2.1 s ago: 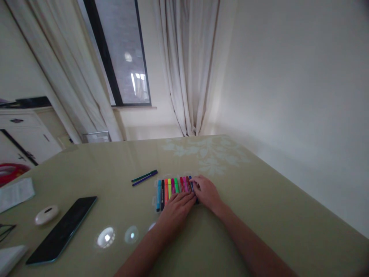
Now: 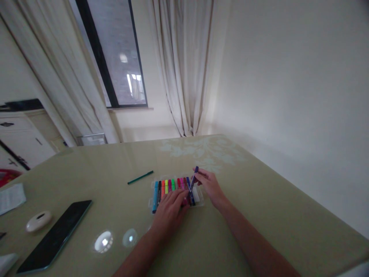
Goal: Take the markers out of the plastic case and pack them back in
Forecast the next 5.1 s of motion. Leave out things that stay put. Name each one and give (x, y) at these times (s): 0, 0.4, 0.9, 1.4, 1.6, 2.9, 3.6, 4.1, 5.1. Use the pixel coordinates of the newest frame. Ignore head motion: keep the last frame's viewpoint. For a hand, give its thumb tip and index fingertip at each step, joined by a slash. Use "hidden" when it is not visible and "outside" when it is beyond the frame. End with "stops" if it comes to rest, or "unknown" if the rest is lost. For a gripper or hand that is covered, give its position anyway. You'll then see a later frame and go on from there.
clear plastic marker case: (176, 193) (176, 193) (176, 193) (176, 193) (176, 193) (176, 193) (176, 193) (177, 193) (175, 185)
purple marker: (193, 180) (194, 189) (195, 191) (195, 191) (195, 191) (195, 191) (195, 191) (195, 191) hidden
dark green marker: (141, 178) (141, 178) (141, 178) (152, 177) (181, 181) (198, 189) (199, 189) (198, 191) hidden
left hand: (186, 204)/(189, 192) (188, 212)/(196, 200) (179, 195)/(183, 186) (142, 182)/(144, 183) (173, 192)/(176, 191) (199, 219)/(201, 201) (198, 215)/(201, 199) (170, 190)/(169, 185) (184, 198)/(175, 177)
right hand: (193, 174)/(191, 171) (192, 181)/(192, 181) (194, 182)/(195, 184) (191, 180)/(190, 183) (185, 178)/(183, 186) (196, 182)/(197, 179) (196, 182)/(194, 177) (199, 180)/(196, 179) (183, 183)/(178, 180)

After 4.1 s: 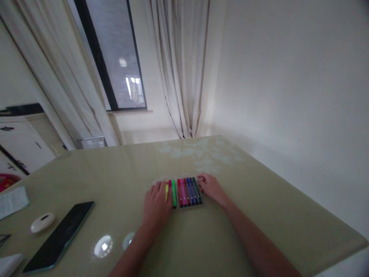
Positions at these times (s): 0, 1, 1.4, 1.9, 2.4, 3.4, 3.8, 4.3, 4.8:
clear plastic marker case: (177, 193) (175, 185) (179, 192) (177, 191) (177, 193) (190, 190) (198, 196) (222, 177) (222, 177)
left hand: (170, 190)/(169, 186) (184, 198)/(175, 178) (180, 203)/(182, 187) (180, 197)/(180, 181) (180, 196)/(180, 182) (193, 219)/(187, 185) (189, 218)/(182, 188) (187, 213)/(183, 192) (181, 213)/(188, 196)
right hand: (198, 180)/(195, 180) (183, 183)/(178, 181) (184, 193)/(173, 184) (181, 195)/(171, 189) (188, 187)/(183, 173) (202, 170)/(199, 167) (188, 186)/(192, 181) (213, 176)/(212, 166) (167, 211)/(163, 197)

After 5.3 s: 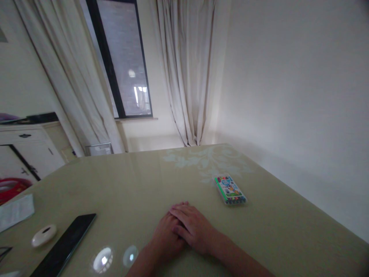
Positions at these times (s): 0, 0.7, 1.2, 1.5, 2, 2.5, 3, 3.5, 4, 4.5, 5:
clear plastic marker case: (230, 189) (222, 191) (182, 210) (182, 208) (196, 220) (191, 218) (190, 246) (191, 249) (190, 231) (190, 232) (184, 214)
left hand: (185, 232)/(194, 210) (193, 230)/(188, 203) (187, 229)/(184, 202) (178, 214)/(179, 194) (185, 206)/(188, 204) (180, 203)/(182, 207) (187, 209)/(187, 217) (185, 208)/(184, 223) (185, 208)/(187, 206) (185, 207)/(186, 205) (164, 193)/(164, 193)
right hand: (173, 231)/(169, 213) (217, 185)/(220, 182) (188, 199)/(184, 194) (190, 204)/(186, 190) (190, 207)/(185, 194) (200, 188)/(197, 186) (194, 199)/(186, 194) (192, 201)/(185, 196) (195, 194)/(192, 197) (202, 192)/(197, 196) (204, 185)/(204, 191)

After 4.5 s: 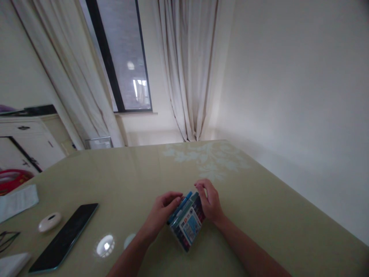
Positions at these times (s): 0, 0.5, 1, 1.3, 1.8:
clear plastic marker case: (188, 220) (182, 204) (203, 214) (206, 213) (205, 205)
purple marker: hidden (199, 209) (215, 210) (225, 210) (224, 204)
dark green marker: hidden (203, 210) (225, 208) (228, 210) (228, 204)
dark blue marker: hidden (195, 209) (211, 208) (221, 208) (220, 203)
left hand: (183, 198)/(184, 197) (163, 185)/(163, 185) (186, 207)/(183, 206) (196, 241)/(192, 206) (196, 228)/(188, 195)
right hand: (199, 185)/(195, 188) (202, 178)/(202, 184) (192, 189)/(188, 192) (185, 193)/(184, 199) (183, 187)/(182, 192)

